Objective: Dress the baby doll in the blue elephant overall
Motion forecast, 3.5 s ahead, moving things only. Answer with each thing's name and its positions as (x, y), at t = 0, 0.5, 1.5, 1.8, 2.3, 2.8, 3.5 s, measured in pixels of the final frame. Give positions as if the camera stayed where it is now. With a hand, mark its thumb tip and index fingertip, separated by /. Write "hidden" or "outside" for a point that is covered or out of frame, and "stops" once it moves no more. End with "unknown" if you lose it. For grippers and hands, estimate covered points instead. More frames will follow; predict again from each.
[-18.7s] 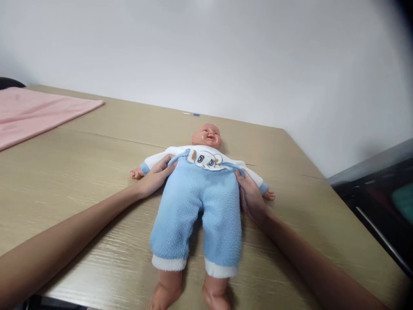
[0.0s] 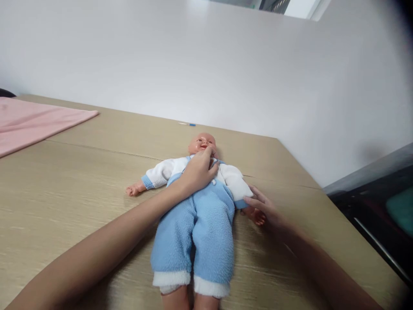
left hand: (217, 162)/(217, 159) (219, 164)/(217, 161) (174, 179)/(176, 176) (174, 175)/(170, 185) (172, 172)/(169, 175) (186, 171)/(186, 168) (237, 185)/(241, 173)
right hand: (243, 196)/(238, 185) (256, 193)/(256, 189) (244, 197)/(241, 188) (226, 190)/(227, 195) (227, 182)/(231, 186) (252, 195)/(256, 179) (257, 198)/(269, 179)

